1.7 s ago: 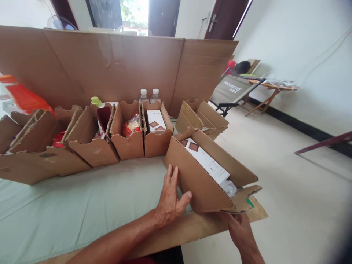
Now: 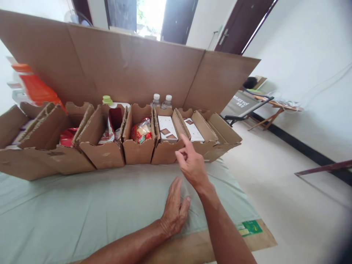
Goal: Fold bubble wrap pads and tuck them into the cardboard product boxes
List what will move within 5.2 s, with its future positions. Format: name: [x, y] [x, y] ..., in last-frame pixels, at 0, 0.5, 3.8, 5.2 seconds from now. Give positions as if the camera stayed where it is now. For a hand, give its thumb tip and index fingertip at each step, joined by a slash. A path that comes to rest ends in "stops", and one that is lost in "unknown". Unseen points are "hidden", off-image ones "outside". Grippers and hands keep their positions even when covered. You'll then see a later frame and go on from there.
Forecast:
cardboard box with white carton: [168, 136] [190, 198] [170, 160] [170, 160]
left hand: [187, 198]/[181, 180] [137, 218]/[131, 192] unknown
right hand: [177, 152]/[178, 138] [234, 246]/[220, 230] [68, 249]/[85, 205] [134, 223]/[128, 212]

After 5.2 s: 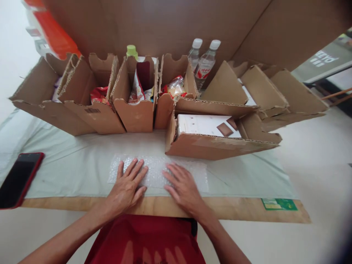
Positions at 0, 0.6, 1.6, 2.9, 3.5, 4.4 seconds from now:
bubble wrap pad: [157, 175] [160, 177] [148, 168] [147, 171] [148, 172] [162, 193]
left hand: [141, 182]/[148, 168] [115, 172]/[114, 172] [132, 196]/[140, 175] [137, 187]/[144, 178] [140, 171]/[142, 164] [154, 198]/[155, 171]
right hand: [166, 183]/[161, 174] [200, 175]/[199, 176] [170, 200]/[164, 180] [156, 188]/[152, 182] [157, 183]/[154, 175] [166, 201]/[159, 188]

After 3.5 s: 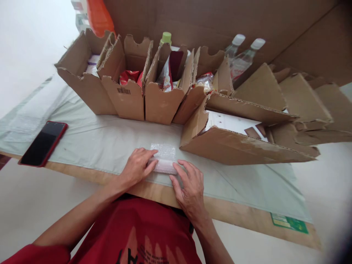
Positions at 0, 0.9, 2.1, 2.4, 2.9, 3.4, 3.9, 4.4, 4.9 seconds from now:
cardboard box with white carton: [242, 132] [242, 132] [242, 132] [242, 132] [241, 136] [233, 138] [248, 165] [254, 151] [241, 112]
bubble wrap pad: [164, 161] [177, 183] [289, 142] [283, 142] [284, 140] [288, 148] [267, 187] [251, 177] hidden
left hand: [156, 159]/[159, 152] [168, 186]/[173, 161] [180, 173]/[189, 170] [180, 174]/[188, 172] [205, 155]/[198, 125] [182, 172]/[176, 139] [206, 151]/[202, 127] [226, 189]/[217, 149] [209, 145]/[205, 132]
right hand: [172, 173]/[170, 165] [180, 191]/[176, 178] [289, 139]/[300, 148] [296, 138]/[285, 142] [266, 167]/[267, 160] [271, 185]/[268, 177] [255, 213]/[275, 206] [242, 186]/[243, 180] [238, 144]/[231, 148]

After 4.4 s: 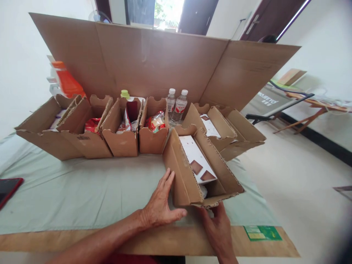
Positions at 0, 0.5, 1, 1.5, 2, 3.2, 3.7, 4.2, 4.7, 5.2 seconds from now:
cardboard box with white carton: [198, 167] [186, 137] [182, 116] stops
cardboard box with red cracker packet: [154, 126] [154, 126] [154, 126] [156, 158] [195, 197] [179, 150] stops
bubble wrap pad: hidden hidden hidden hidden hidden hidden outside outside [129, 193] [145, 194]
left hand: [185, 211]/[173, 171] [168, 169]/[165, 157] [171, 186]/[169, 165] [134, 200]/[140, 195] [148, 222]/[148, 190] [60, 169]/[61, 163] outside [21, 168]/[29, 164] [105, 209]/[115, 198] [123, 194]/[129, 196]
right hand: [199, 203]/[202, 196] [190, 163]/[189, 167] [177, 148]/[174, 142] [179, 185]/[168, 185] [211, 237]/[216, 228] unknown

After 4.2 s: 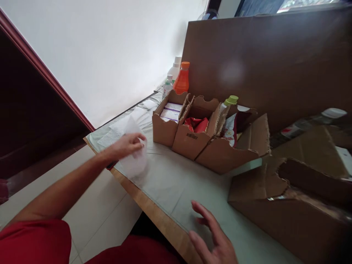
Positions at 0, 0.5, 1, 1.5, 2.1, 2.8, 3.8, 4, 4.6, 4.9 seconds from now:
bubble wrap pad: [131, 148] [217, 224] [233, 237] [226, 235] [226, 260] [208, 244] [206, 215] [205, 215] [209, 217] [206, 223]
left hand: [145, 145]/[146, 143] [197, 225]/[205, 219] [205, 216]/[210, 222] [185, 200]/[180, 192] [195, 182]/[201, 176] [200, 209]/[208, 190] [187, 229]/[197, 222] [188, 221]/[196, 213] [196, 211]/[200, 204] [193, 221]/[199, 213]

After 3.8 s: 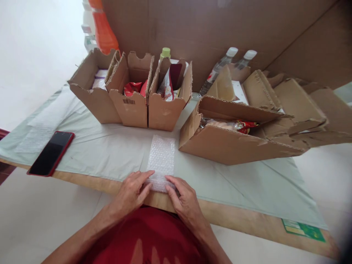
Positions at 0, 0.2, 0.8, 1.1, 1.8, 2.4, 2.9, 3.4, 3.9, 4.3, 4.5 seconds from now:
cardboard box with red cracker packet: [234, 133] [234, 133] [234, 133] [234, 133] [234, 133] [234, 133] [234, 133] [233, 137] [189, 131] [221, 161] [219, 156]
bubble wrap pad: [161, 165] [161, 165] [165, 166] [162, 171] [169, 178] hidden hidden [263, 145] [227, 145] [242, 181] [235, 178]
left hand: [148, 183]/[155, 174] [149, 177]/[155, 168] [154, 166]/[157, 159] [152, 175]/[156, 167] [164, 183]/[166, 168] [209, 141]/[222, 136] [205, 144]/[219, 145] [207, 147]/[192, 120] [163, 157]/[153, 146] [181, 149]/[177, 131] [184, 147]/[174, 127]
right hand: [171, 187]/[165, 180] [171, 190]/[164, 182] [171, 185]/[165, 176] [170, 182]/[165, 173] [172, 190]/[175, 168] unknown

